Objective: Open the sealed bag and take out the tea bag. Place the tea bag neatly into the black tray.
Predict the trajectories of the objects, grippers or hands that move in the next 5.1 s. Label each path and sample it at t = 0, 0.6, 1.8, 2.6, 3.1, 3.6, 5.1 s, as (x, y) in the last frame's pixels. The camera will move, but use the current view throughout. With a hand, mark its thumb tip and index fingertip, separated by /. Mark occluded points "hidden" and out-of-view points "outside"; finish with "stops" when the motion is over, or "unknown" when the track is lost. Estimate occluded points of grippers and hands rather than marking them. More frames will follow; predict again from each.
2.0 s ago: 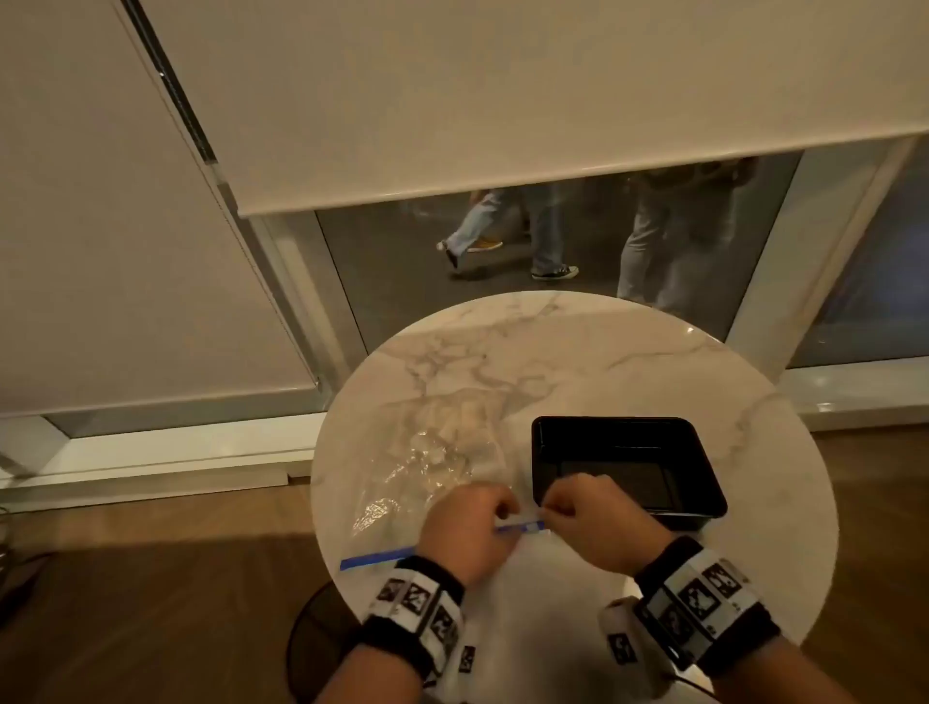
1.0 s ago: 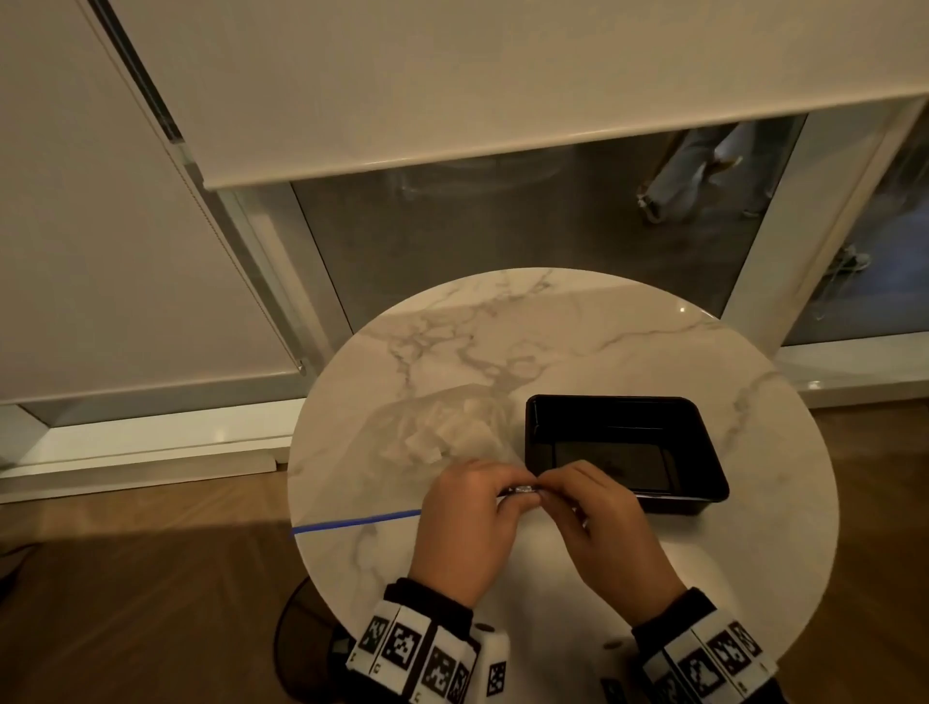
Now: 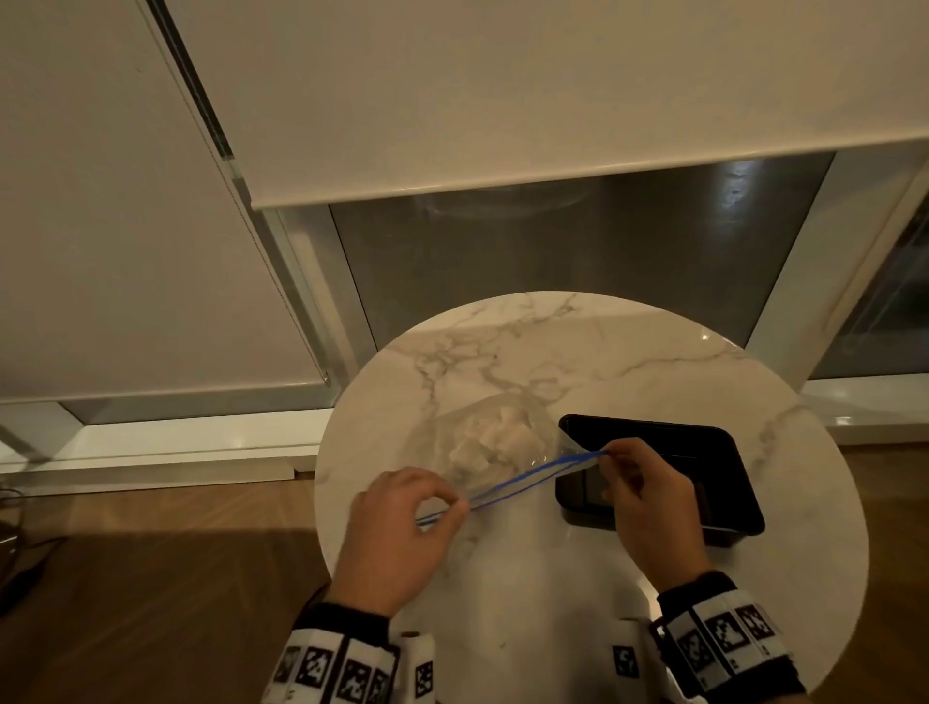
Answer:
clear zip bag with blue seal: (491, 450) (482, 458) (484, 450) (440, 439) (437, 443) (440, 438) (458, 479)
bunch of white tea bags: hidden hidden hidden hidden hidden (470, 492) (508, 519)
left hand: (465, 504)/(457, 504) (512, 515)/(508, 512) (453, 534)/(496, 448) (431, 543)/(457, 455) (440, 530)/(452, 448) (435, 516)/(443, 455) (505, 512)/(513, 500)
right hand: (606, 462)/(600, 457) (602, 468)/(596, 464) (504, 465)/(494, 477) unknown

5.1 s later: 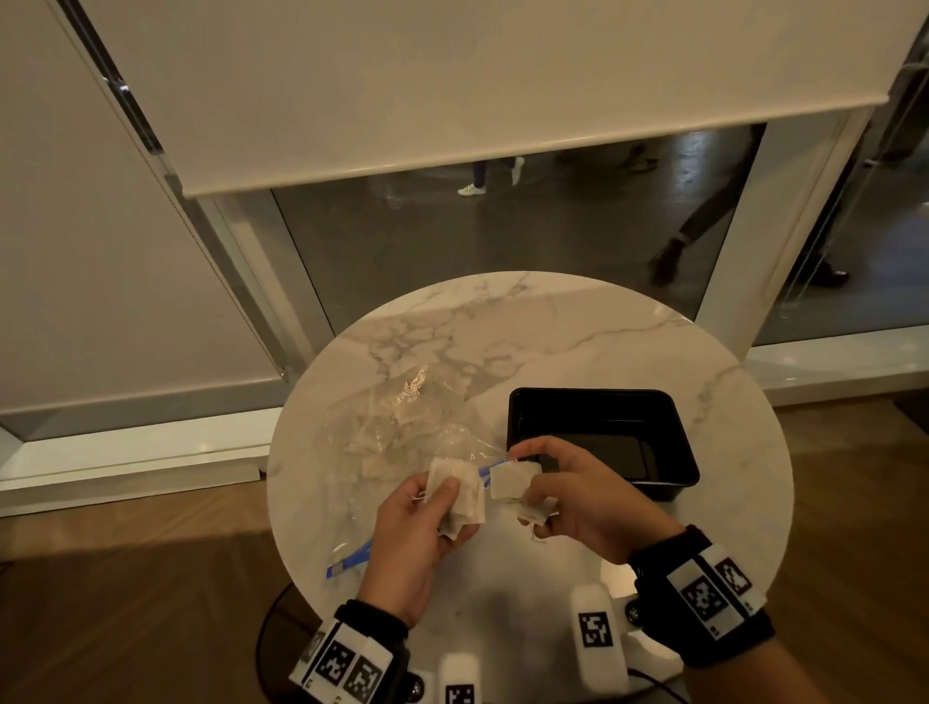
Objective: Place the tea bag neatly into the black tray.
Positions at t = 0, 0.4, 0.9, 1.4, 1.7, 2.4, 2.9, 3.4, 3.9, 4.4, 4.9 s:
black plastic tray: (601, 440) (601, 440) (601, 440) (601, 442) (599, 458) (612, 470) (616, 506) (622, 489) (617, 481) stops
bunch of white tea bags: (456, 491) (470, 494) (444, 490) (427, 489) (427, 491) (525, 539) (541, 543) (546, 571) (549, 567) stops
white tea bag: (534, 511) (523, 522) (517, 510) (557, 521) (570, 543) (594, 496) (581, 455) (552, 455) (555, 469) (543, 468) (543, 458)
left hand: (452, 484)/(461, 472) (460, 475)/(470, 472) (455, 491)/(437, 467) (438, 491)/(418, 466) (437, 493)/(419, 468) (533, 545)/(526, 497) (543, 538)/(545, 482) (551, 567)/(555, 514) (555, 568)/(558, 521) (555, 564)/(560, 518) (555, 561)/(555, 510)
right hand: (524, 500)/(507, 460) (492, 502)/(493, 463) (516, 508)/(493, 465) (563, 511)/(548, 488) (570, 524)/(551, 511) (590, 480)/(583, 479) (578, 439)/(579, 449) (570, 437)/(556, 441) (575, 464)/(601, 448) (554, 473)/(568, 476) (555, 468)/(560, 465)

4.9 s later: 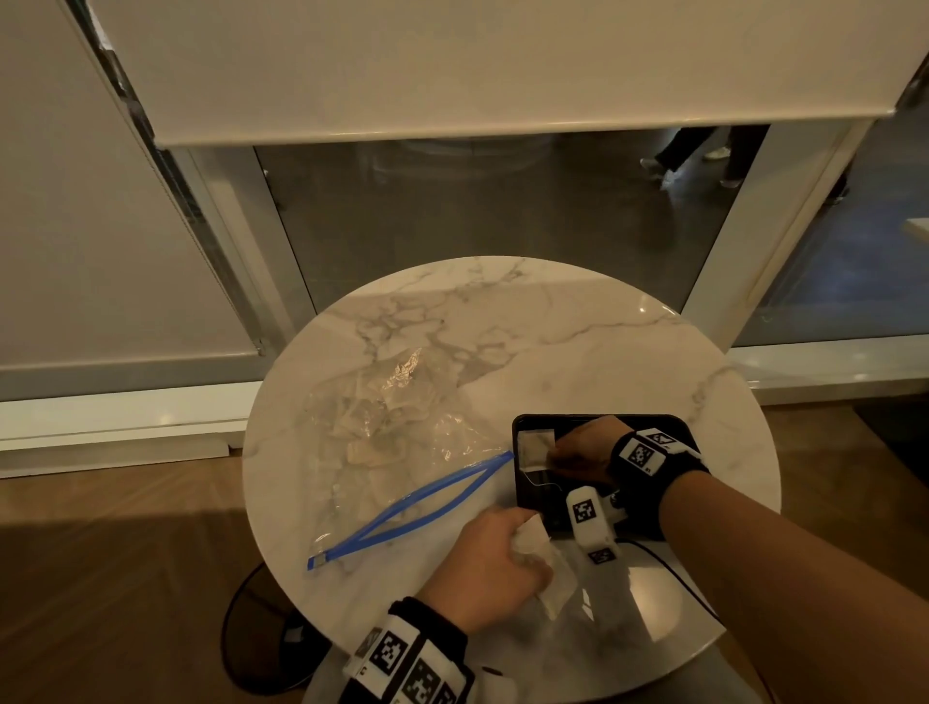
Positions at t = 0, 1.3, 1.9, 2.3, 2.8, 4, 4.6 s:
bunch of white tea bags: (544, 560) (470, 477) (462, 485) (478, 505) (517, 531) stops
white tea bag: hidden (513, 464) (553, 450) (616, 387) (544, 449) (529, 459) (529, 459)
left hand: (551, 559)/(552, 507) (487, 472)/(486, 455) (474, 477)/(471, 460) (490, 495)/(491, 477) (528, 525)/(531, 489) stops
right hand: (548, 462)/(552, 458) (514, 476)/(515, 486) (561, 447)/(558, 449) (635, 391)/(625, 388) (557, 457)/(560, 449) (539, 465)/(547, 459) (531, 443)/(538, 451)

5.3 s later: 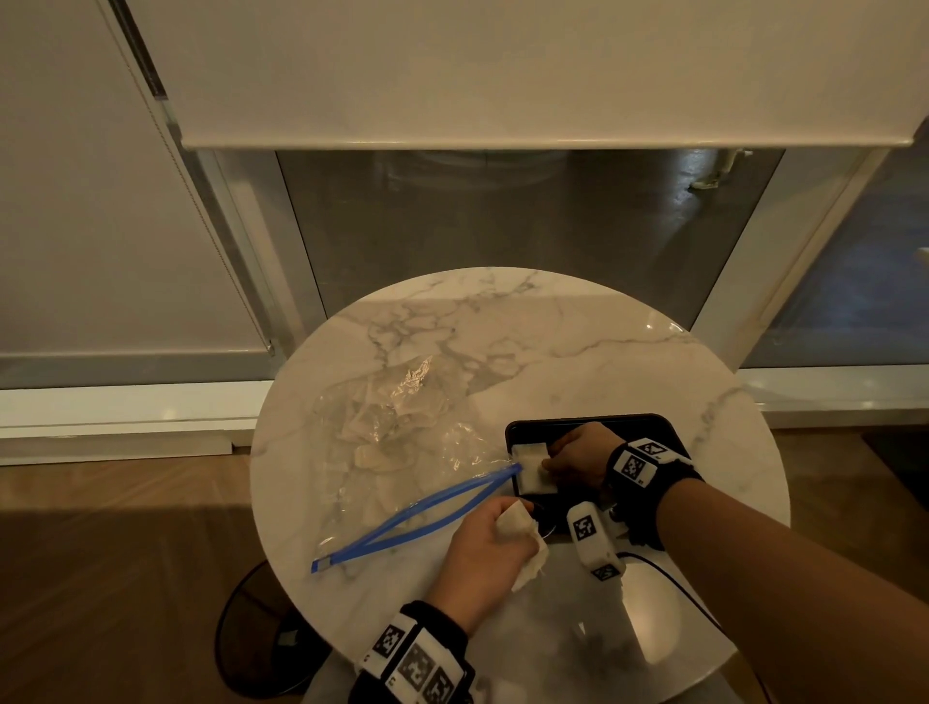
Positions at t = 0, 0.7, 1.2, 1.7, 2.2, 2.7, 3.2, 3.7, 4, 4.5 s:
bunch of white tea bags: (524, 537) (498, 498) (485, 495) (482, 494) (466, 492) (412, 478) (423, 482) (422, 482) (427, 482) (466, 488)
white tea bag: hidden hidden (520, 499) (515, 492) (525, 493) (571, 457) (537, 489) stops
left hand: (536, 535)/(539, 502) (503, 489)/(503, 473) (498, 487)/(503, 470) (495, 494)/(492, 473) (480, 490)/(475, 466) (413, 472)/(407, 455) (426, 476)/(420, 463) (424, 478)/(420, 464) (431, 478)/(427, 463) (483, 485)/(486, 471)
right hand: (543, 467)/(552, 464) (545, 441)/(543, 448) (523, 499)/(522, 498) (522, 509)/(523, 486) (545, 507)/(535, 503) (582, 440)/(575, 442) (543, 475)/(546, 475) (548, 464)/(546, 465) (559, 460)/(558, 450) (504, 483)/(502, 486)

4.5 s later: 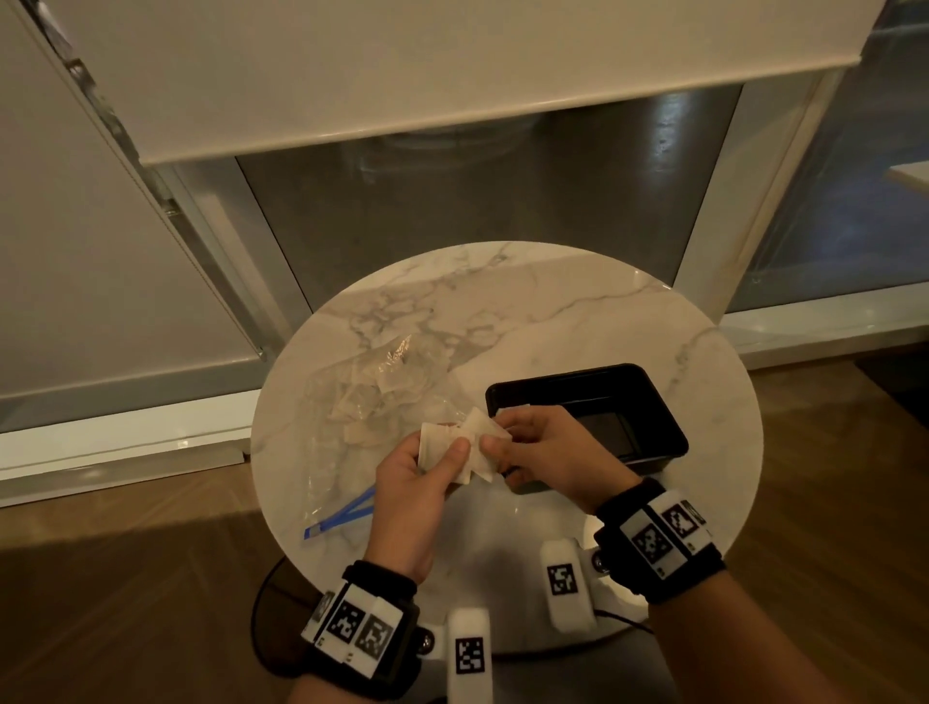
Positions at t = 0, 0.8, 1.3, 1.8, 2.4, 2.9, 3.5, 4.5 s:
bunch of white tea bags: (444, 449) (450, 458) (489, 469) (492, 470) (489, 467) (495, 450) (527, 453) (524, 459)
white tea bag: (483, 440) (534, 404) (527, 451) stops
left hand: (460, 443)/(462, 431) (464, 450)/(467, 438) (499, 458)/(511, 461) (498, 461)/(509, 453) (496, 452)/(511, 456) (488, 437)/(503, 431) (497, 471)/(486, 454) (501, 472)/(486, 454)
right hand: (476, 438)/(476, 442) (545, 398)/(544, 403) (540, 438)/(534, 431) (541, 441)/(533, 443) (539, 412)/(542, 405) (509, 438)/(505, 439) (535, 443)/(535, 442) (530, 459)/(532, 455)

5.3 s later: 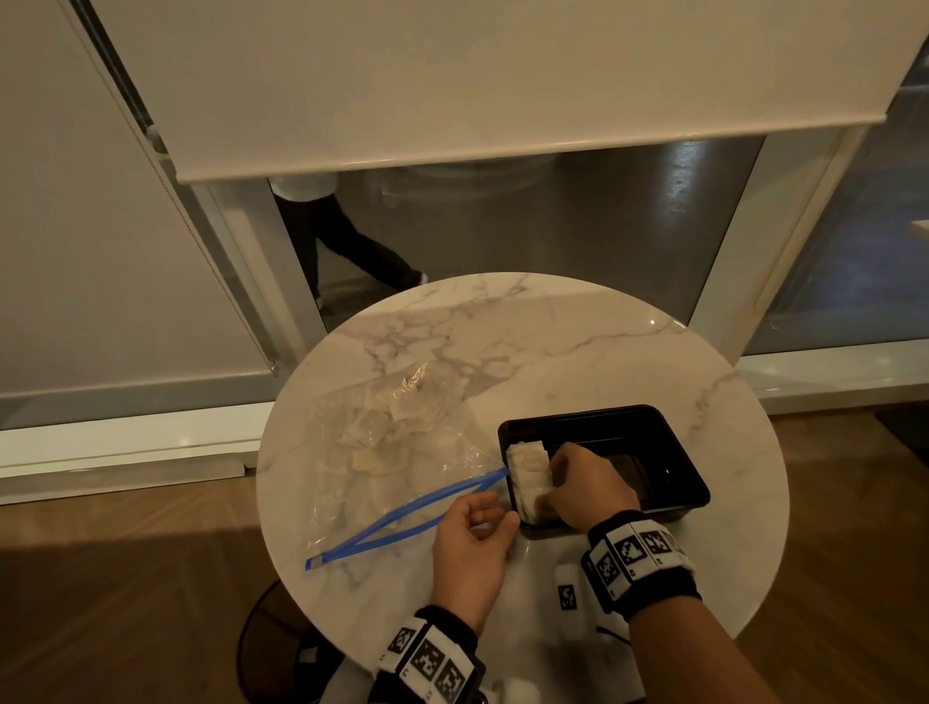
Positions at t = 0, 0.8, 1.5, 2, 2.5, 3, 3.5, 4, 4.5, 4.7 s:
clear zip bag with blue seal: (396, 453) (396, 453) (389, 448) (403, 450) (399, 454) (385, 453) (385, 450) (386, 445) (369, 446) (370, 447)
bunch of white tea bags: hidden hidden hidden hidden hidden hidden (412, 459) (412, 503) (476, 509) (471, 513)
left hand: (514, 514)/(498, 495) (506, 506)/(492, 487) (416, 535)/(420, 522) (389, 507)/(398, 459) (374, 539)/(385, 441) (381, 527)/(377, 447) (362, 536)/(368, 442) (391, 537)/(368, 448) (421, 479)/(424, 463) (477, 494)/(488, 489)
right hand: (544, 497)/(547, 471) (525, 481)/(530, 458) (436, 552)/(415, 531) (437, 561)/(432, 561) (404, 482)/(395, 460) (385, 529)/(377, 480) (383, 508)/(387, 491) (413, 507)/(402, 505) (484, 512)/(472, 494) (471, 506)/(458, 491)

